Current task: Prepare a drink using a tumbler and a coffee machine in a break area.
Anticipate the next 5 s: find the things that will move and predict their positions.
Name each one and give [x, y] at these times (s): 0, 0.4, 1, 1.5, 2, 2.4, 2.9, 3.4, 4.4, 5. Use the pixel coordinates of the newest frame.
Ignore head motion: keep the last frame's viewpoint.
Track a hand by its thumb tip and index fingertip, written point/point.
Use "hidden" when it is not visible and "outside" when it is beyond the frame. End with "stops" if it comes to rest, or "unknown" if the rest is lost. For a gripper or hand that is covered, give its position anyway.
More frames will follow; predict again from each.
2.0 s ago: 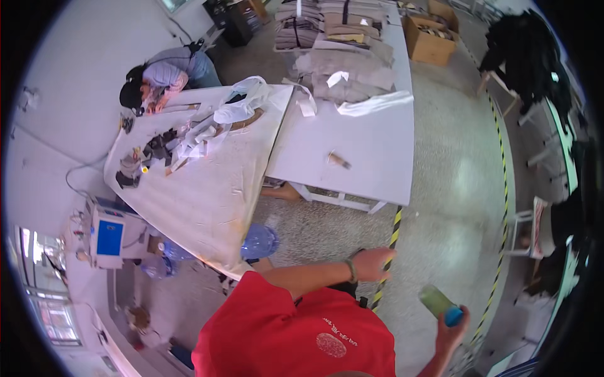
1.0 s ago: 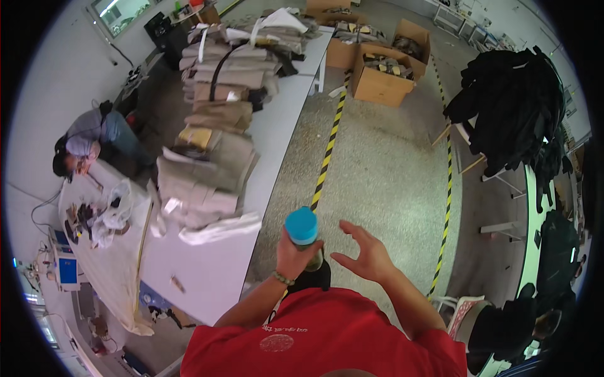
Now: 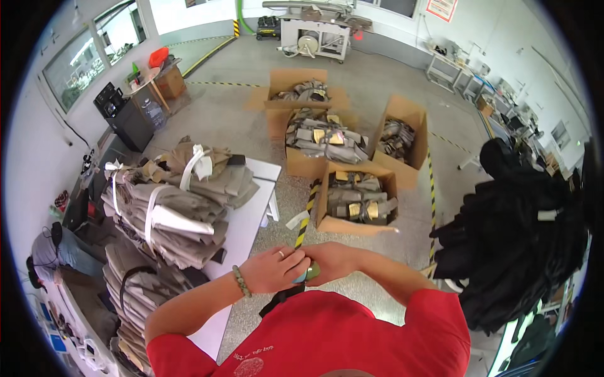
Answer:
green translucent tumbler: [312, 270] [316, 160] [276, 106] [245, 69] [197, 66] [176, 62] [169, 60] [170, 62] [137, 61] [140, 64]
blue tumbler lid with strap: [300, 275] [312, 167] [276, 121] [228, 100] [181, 104] [161, 99] [151, 81] [154, 72] [132, 80] [122, 83]
left hand: [297, 282]/[311, 257] [307, 179]/[310, 160] [273, 116]/[285, 126] [224, 99]/[232, 103] [183, 102]/[181, 110] [162, 98]/[158, 106] [154, 81]/[149, 83] [156, 73]/[153, 75] [134, 80]/[133, 85] [125, 82]/[120, 85]
right hand: [313, 285]/[301, 259] [315, 179]/[309, 166] [285, 118]/[273, 113] [251, 81]/[247, 75] [202, 75]/[201, 69] [179, 69]/[180, 65] [173, 64]/[175, 60] [172, 65]/[175, 62] [141, 64]/[140, 61] [143, 67]/[145, 63]

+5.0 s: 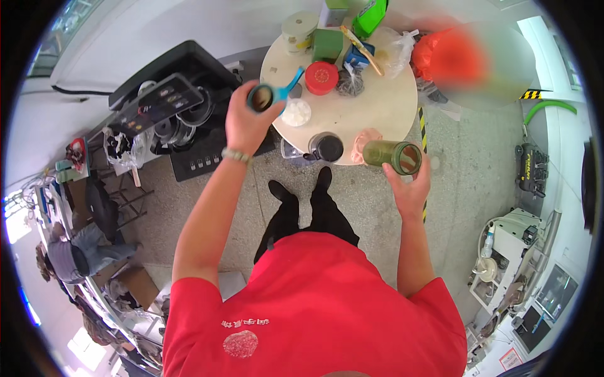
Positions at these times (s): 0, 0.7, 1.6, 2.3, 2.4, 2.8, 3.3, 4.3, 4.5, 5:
green translucent tumbler: [393, 156] [368, 117] [331, 110] stops
blue tumbler lid with strap: [264, 97] [330, 34] [287, 111] stops
red tea tin: [322, 80] [322, 80] [322, 80] [319, 72] [321, 73] [331, 170] [328, 213] [315, 170] [317, 151] [321, 131]
red tin lid: [322, 76] [322, 76] [322, 76] [328, 63] [333, 62] [354, 166] [299, 160] [297, 124] [300, 108] [304, 95]
left hand: [280, 106]/[257, 85] [334, 48]/[321, 25] [297, 130]/[277, 106] [292, 160]/[263, 136] [311, 143]/[274, 110] [352, 199]/[326, 132] [342, 252]/[314, 171] [332, 192]/[294, 130] [332, 175]/[296, 114] [333, 157]/[296, 97]
right hand: [384, 169]/[410, 147] [361, 130]/[378, 105] [336, 94]/[348, 64] [332, 84]/[329, 45] [338, 90]/[332, 44] [365, 184]/[334, 122] [329, 177]/[308, 153] [327, 183]/[318, 165] [328, 162]/[317, 147] [329, 133]/[320, 119]

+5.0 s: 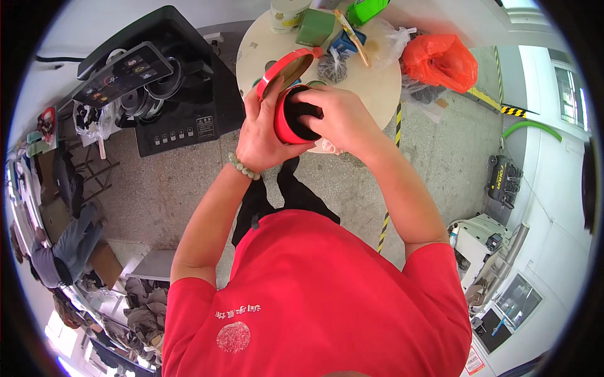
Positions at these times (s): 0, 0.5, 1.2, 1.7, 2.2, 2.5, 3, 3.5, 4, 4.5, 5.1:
red tea tin: [297, 116] [301, 111] [245, 132] [234, 152] [234, 155] [238, 155] [260, 144] [286, 128] [289, 124] [274, 129] [318, 172]
red tin lid: [285, 74] [291, 70] [215, 102] [202, 124] [201, 126] [205, 125] [231, 110] [274, 93] [273, 87] [250, 95] [327, 137]
left hand: [307, 144]/[277, 76] [309, 140]/[281, 73] [260, 158]/[210, 109] [252, 175]/[197, 132] [254, 179]/[197, 134] [257, 179]/[200, 132] [275, 174]/[229, 115] [297, 154]/[271, 93] [299, 152]/[264, 90] [287, 157]/[240, 99] [321, 190]/[326, 128]
right hand: [306, 120]/[299, 103] [307, 110]/[301, 98] [320, 92]/[321, 84] [315, 92]/[316, 85] [316, 94]/[316, 88] [316, 88]/[314, 84] [324, 86]/[324, 79] [294, 134]/[294, 120] [305, 121]/[301, 108] [322, 93]/[323, 89] [338, 141]/[315, 110]

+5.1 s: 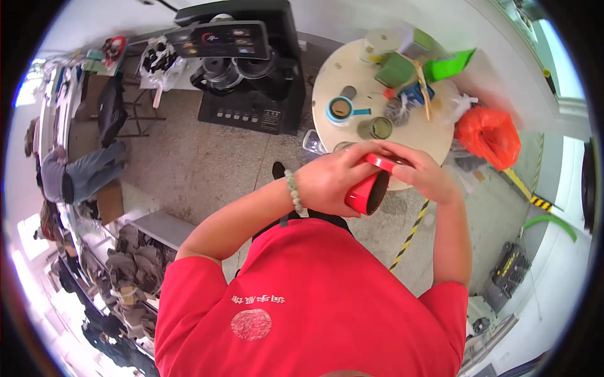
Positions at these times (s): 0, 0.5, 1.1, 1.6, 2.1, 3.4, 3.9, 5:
blue tumbler lid with strap: [340, 109] [340, 109] [340, 109] [340, 109] [340, 109] [340, 109] [340, 109] [353, 127]
red tea tin: [367, 191] [366, 175] [373, 171] [374, 162] [378, 167] [399, 136] [373, 93] [368, 95]
red tin lid: [385, 164] [386, 176] [390, 164] [392, 156] [396, 161] [426, 140] [384, 92] [371, 91]
left hand: [361, 209]/[386, 157] [369, 203]/[380, 138] [374, 193]/[386, 128] [378, 185]/[386, 115] [376, 193]/[388, 118] [379, 184]/[367, 111] [332, 136]/[325, 91] [350, 142]/[358, 107]
right hand: [392, 171]/[379, 140] [365, 197]/[387, 139] [368, 190]/[391, 132] [368, 180]/[394, 117] [367, 186]/[393, 122] [402, 146]/[430, 106] [369, 103]/[376, 74] [357, 140]/[362, 135]

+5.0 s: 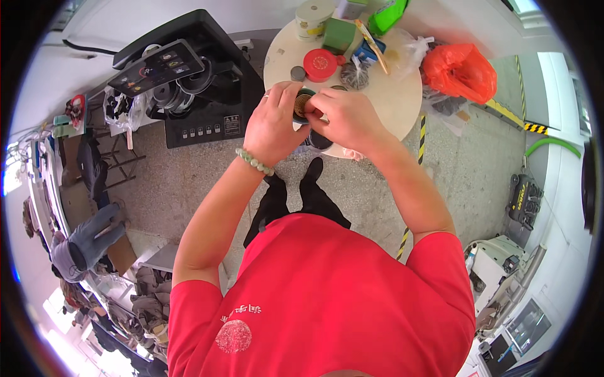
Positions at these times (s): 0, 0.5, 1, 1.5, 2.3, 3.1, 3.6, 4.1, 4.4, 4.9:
blue tumbler lid with strap: [303, 106] [316, 63] [321, 60] stops
clear jar of sugar lumps: [295, 103] [295, 103] [295, 103] [297, 99] [255, 160] [235, 202] [241, 170] [235, 161] [234, 154] [242, 143]
clear plastic jar lid: hidden [294, 100] [294, 100] [297, 96] [251, 155] [228, 201] [236, 162] [226, 157] [228, 151] [228, 142]
left hand: [307, 122]/[301, 84] [322, 78]/[310, 49] [322, 73]/[313, 45] [294, 116]/[303, 87] [264, 164]/[259, 133] [235, 222]/[245, 193] [241, 182]/[246, 150] [235, 157]/[223, 146] [231, 159]/[227, 143] [231, 128]/[230, 131]
right hand: [312, 117]/[314, 110] [393, 213]/[397, 212] [370, 228]/[373, 229] [366, 153]/[366, 142] [253, 182]/[260, 135] [236, 229]/[219, 193] [238, 184]/[241, 152] [236, 173]/[236, 141] [236, 165]/[235, 134] [243, 155]/[247, 124]

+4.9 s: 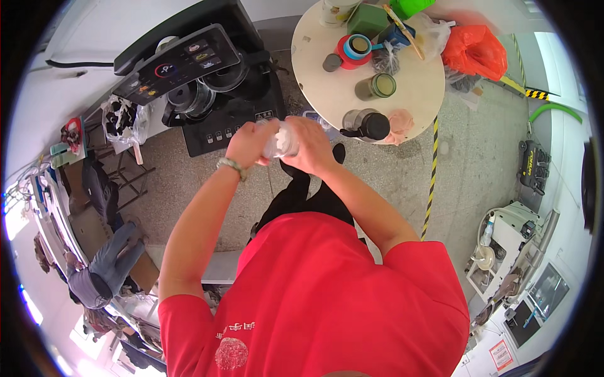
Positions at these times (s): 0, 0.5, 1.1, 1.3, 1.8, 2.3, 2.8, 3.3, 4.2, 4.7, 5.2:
clear jar of sugar lumps: [285, 140] [334, 82] stops
clear plastic jar lid: [269, 141] [260, 199] [276, 189] [277, 193] [281, 203] [287, 201] [296, 198] [302, 196] [302, 134] [330, 78] [326, 81]
white sugar lumps: hidden hidden hidden hidden hidden hidden [345, 71] [385, 82] [374, 74] [378, 87] [378, 87]
left hand: [273, 126]/[267, 129] [256, 182]/[261, 185] [271, 179]/[275, 177] [274, 185]/[277, 181] [278, 194]/[278, 189] [285, 192]/[284, 187] [296, 189]/[293, 184] [303, 188]/[298, 183] [322, 142]/[290, 119] [341, 95]/[320, 64] [332, 96]/[322, 64]
right hand: [285, 153]/[289, 119] [313, 88]/[345, 76] [338, 86]/[337, 85] [336, 86]/[335, 85] [337, 89]/[333, 86] [336, 88]/[331, 84] [353, 79]/[344, 68] [387, 87]/[384, 77] [371, 80]/[373, 73] [414, 127]/[416, 119] [411, 158]/[412, 151]

